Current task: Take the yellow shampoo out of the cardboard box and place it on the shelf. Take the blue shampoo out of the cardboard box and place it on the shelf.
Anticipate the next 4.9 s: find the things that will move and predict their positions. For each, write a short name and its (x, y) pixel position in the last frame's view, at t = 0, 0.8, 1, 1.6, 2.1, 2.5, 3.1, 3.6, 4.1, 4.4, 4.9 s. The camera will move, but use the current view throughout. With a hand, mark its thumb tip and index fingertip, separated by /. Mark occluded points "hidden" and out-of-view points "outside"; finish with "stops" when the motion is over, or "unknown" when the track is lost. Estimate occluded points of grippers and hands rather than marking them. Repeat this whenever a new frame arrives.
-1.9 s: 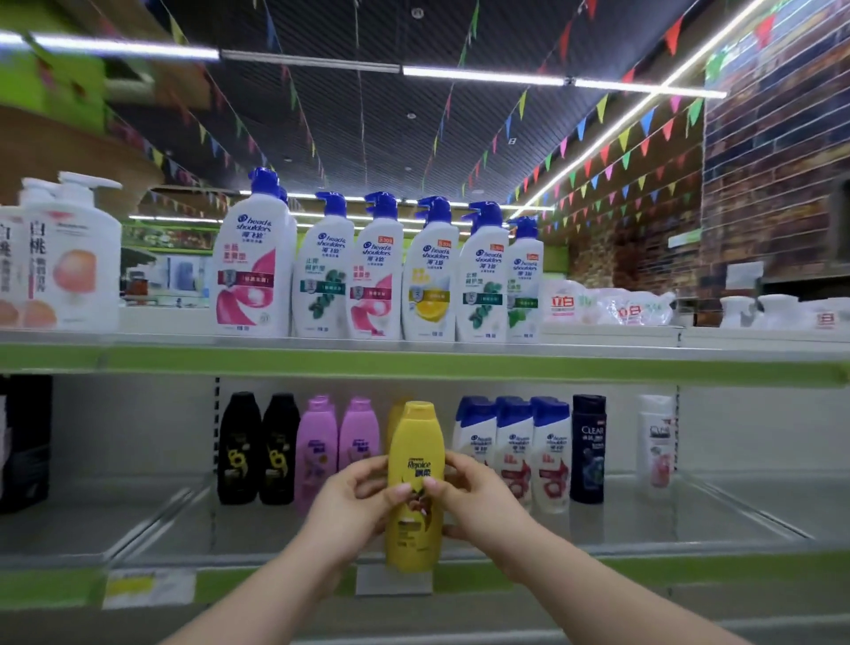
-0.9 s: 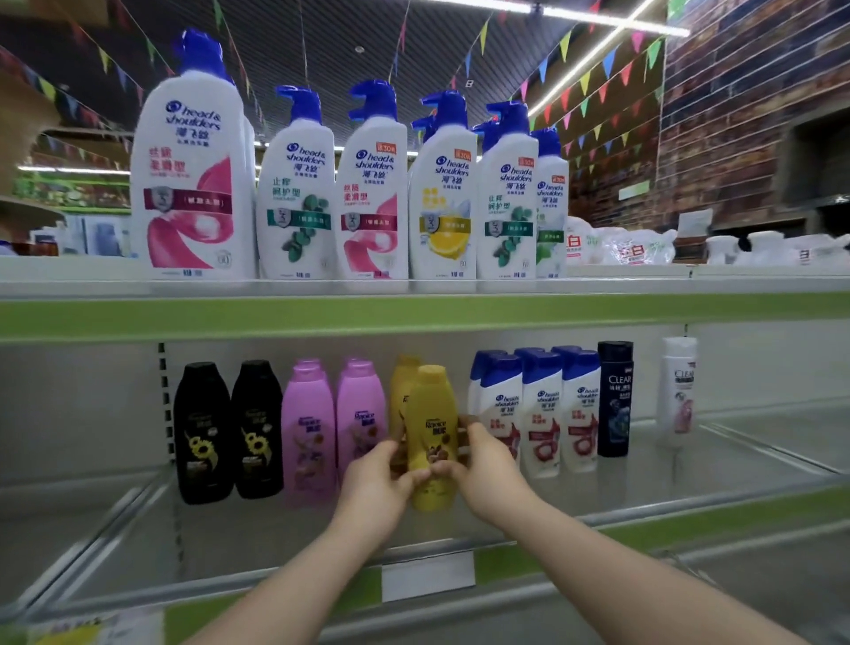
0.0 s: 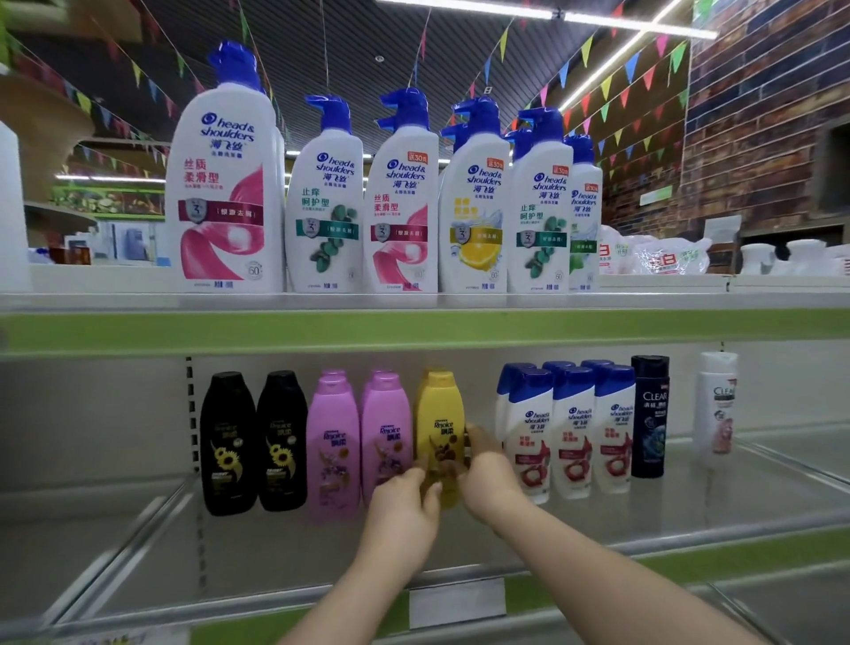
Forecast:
left hand: (434, 473)/(428, 453) (435, 507)/(448, 505) (455, 553)/(472, 550) outside outside outside outside outside outside outside outside
right hand: (458, 459)/(453, 433) (532, 498)/(524, 485) (555, 552)/(549, 545) outside outside outside outside outside outside outside outside

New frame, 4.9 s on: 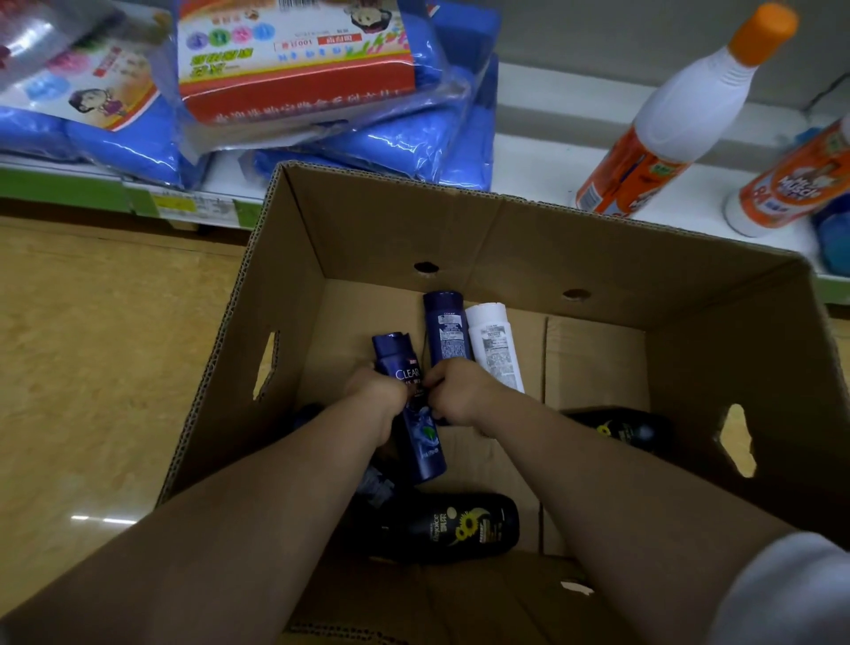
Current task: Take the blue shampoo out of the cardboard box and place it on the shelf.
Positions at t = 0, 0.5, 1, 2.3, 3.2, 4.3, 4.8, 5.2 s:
dark blue Clear shampoo bottle: (410, 406) (417, 377) (478, 350) hidden hidden hidden hidden hidden
left hand: (415, 386)/(404, 373) (413, 358)/(401, 356) (452, 352)/(442, 334) unknown
right hand: (442, 399)/(430, 397) (414, 354)/(415, 361) (461, 355)/(464, 339) unknown

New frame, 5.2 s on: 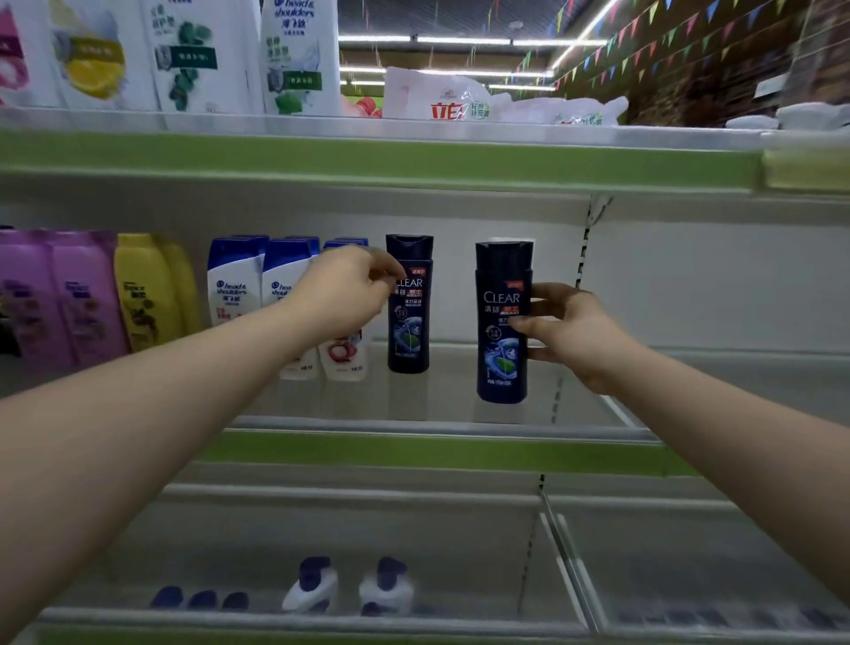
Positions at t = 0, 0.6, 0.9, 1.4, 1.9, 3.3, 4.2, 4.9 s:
dark blue Clear shampoo bottle: (503, 322) (476, 318) (464, 317) (418, 314) (408, 314) stops
small white Head & Shoulders bottle with blue cap: (344, 339) (344, 339) (344, 339) (344, 339) (344, 339) (350, 317) (347, 311) (323, 314)
left hand: (389, 271)/(409, 270) (376, 256)/(414, 219) (366, 259)/(408, 221) (351, 245)/(407, 226) (350, 250)/(407, 224) (354, 259)/(355, 238) (359, 265)/(343, 219) (171, 411)/(178, 402)
right hand: (511, 319)/(509, 290) (485, 319)/(484, 288) (474, 318)/(471, 289) (423, 313)/(424, 282) (416, 310)/(422, 294) (405, 329)/(441, 328) (410, 328)/(441, 331) (257, 409)/(269, 410)

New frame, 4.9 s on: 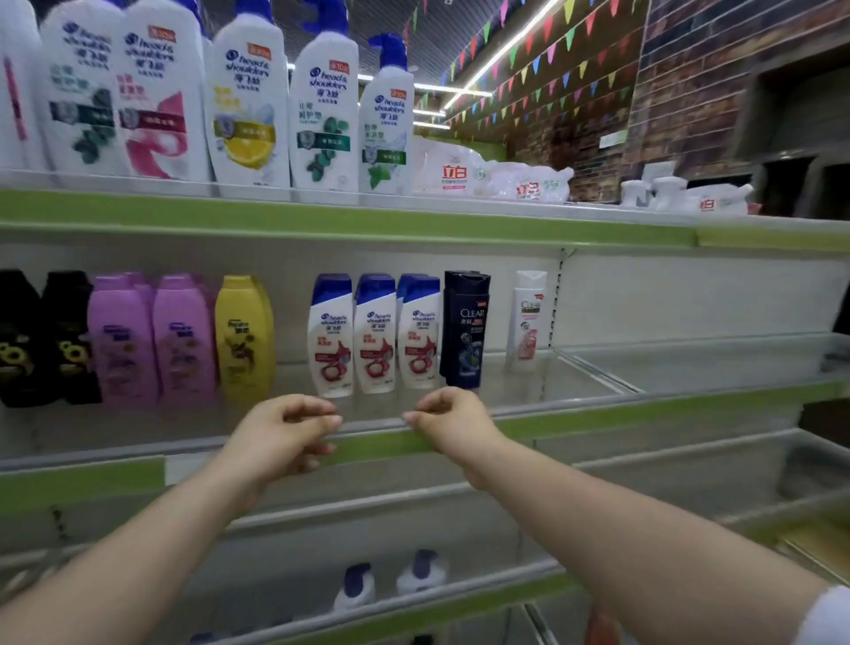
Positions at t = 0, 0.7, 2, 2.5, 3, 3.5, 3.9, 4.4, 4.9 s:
left hand: (339, 420)/(338, 413) outside outside outside outside outside outside outside outside
right hand: (402, 410)/(416, 408) (377, 609)/(393, 600) outside outside outside outside outside outside outside

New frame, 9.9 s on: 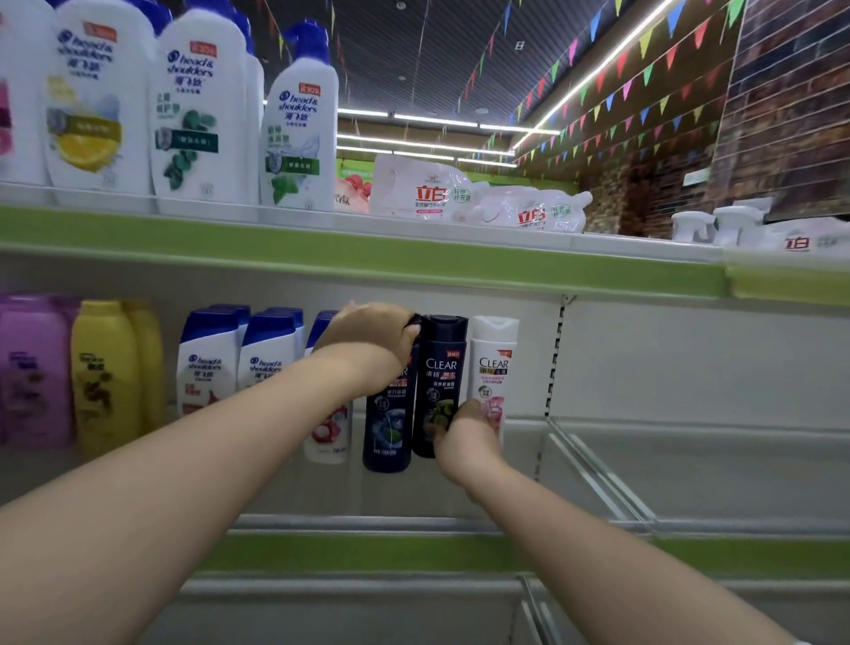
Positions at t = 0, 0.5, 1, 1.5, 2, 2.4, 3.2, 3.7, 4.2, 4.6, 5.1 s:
left hand: (412, 318)/(407, 316) (328, 380)/(336, 333) (146, 503)/(161, 506) outside outside outside outside outside outside outside outside
right hand: (434, 422)/(454, 416) (409, 426)/(428, 424) (212, 538)/(260, 519) outside outside outside outside outside outside outside outside

